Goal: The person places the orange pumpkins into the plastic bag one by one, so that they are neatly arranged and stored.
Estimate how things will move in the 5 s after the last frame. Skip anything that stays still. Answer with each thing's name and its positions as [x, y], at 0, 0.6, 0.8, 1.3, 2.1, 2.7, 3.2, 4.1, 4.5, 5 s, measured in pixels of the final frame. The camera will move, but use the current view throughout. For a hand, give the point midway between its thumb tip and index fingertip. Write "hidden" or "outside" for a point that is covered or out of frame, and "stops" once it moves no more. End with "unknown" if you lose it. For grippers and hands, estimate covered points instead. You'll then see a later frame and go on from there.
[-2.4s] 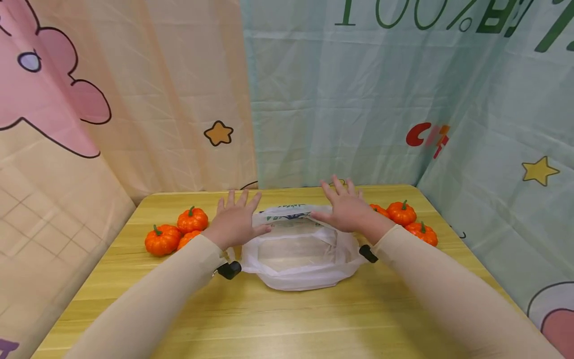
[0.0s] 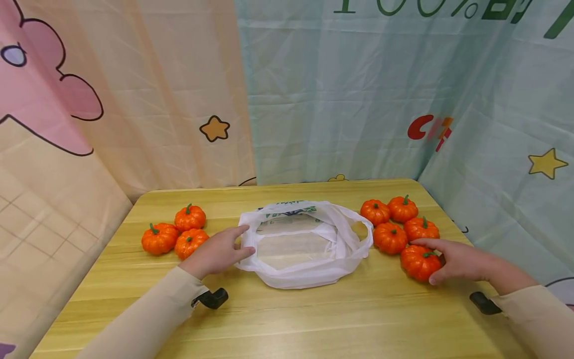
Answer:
small orange pumpkin: [421, 262] [426, 248] [421, 234] [368, 208] [283, 218] [273, 232] [269, 233] stops
right hand: [422, 264] [424, 249] [419, 234] [365, 208] [281, 220] [271, 233] stops

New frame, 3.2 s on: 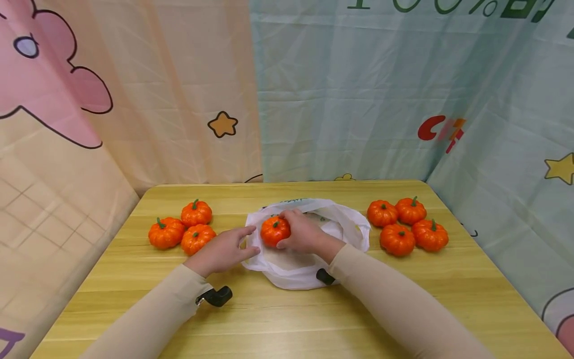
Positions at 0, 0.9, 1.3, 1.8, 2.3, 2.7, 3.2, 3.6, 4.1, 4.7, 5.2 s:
right hand: [276, 232] [275, 232] [275, 232] [278, 231] [287, 218] [313, 198] [373, 187] [409, 196] [426, 216] [428, 227] [429, 234]

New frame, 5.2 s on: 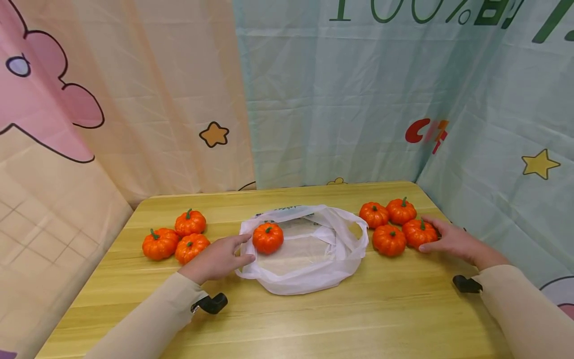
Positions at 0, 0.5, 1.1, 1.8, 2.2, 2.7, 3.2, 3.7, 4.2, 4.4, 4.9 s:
small orange pumpkin: [420, 234] [419, 234] [420, 234] [420, 233] [423, 231] [406, 209] [365, 194] [322, 209] [305, 223] [303, 227] [301, 232]
right hand: [420, 233] [420, 235] [421, 235] [422, 234] [427, 231] [409, 208] [366, 197] [322, 209] [305, 222] [303, 226] [301, 232]

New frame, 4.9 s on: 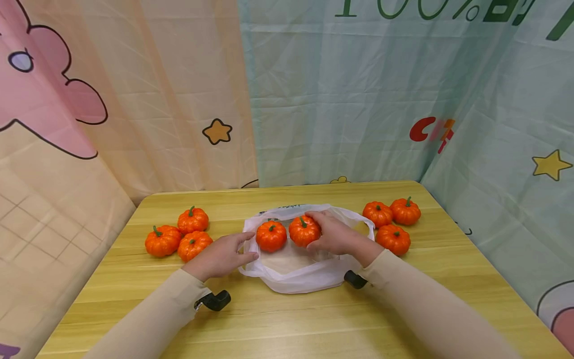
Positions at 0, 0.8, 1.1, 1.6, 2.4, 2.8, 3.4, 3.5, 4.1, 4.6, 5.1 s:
right hand: [304, 231] [302, 234] [303, 235] [301, 234] [300, 235] [300, 234] [302, 234] [302, 234] [317, 211] [363, 200] [382, 223]

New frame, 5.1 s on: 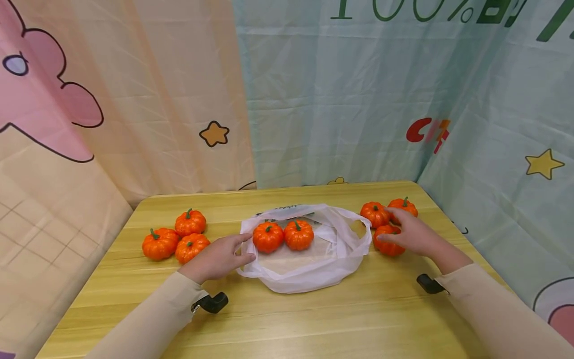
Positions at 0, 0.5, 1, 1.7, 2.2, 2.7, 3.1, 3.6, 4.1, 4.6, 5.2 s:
small orange pumpkin: [388, 240] [389, 240] [389, 240] [389, 240] [389, 240] [390, 230] [391, 220] [353, 202] [327, 214] [325, 228] [327, 230]
right hand: [380, 223] [385, 240] stops

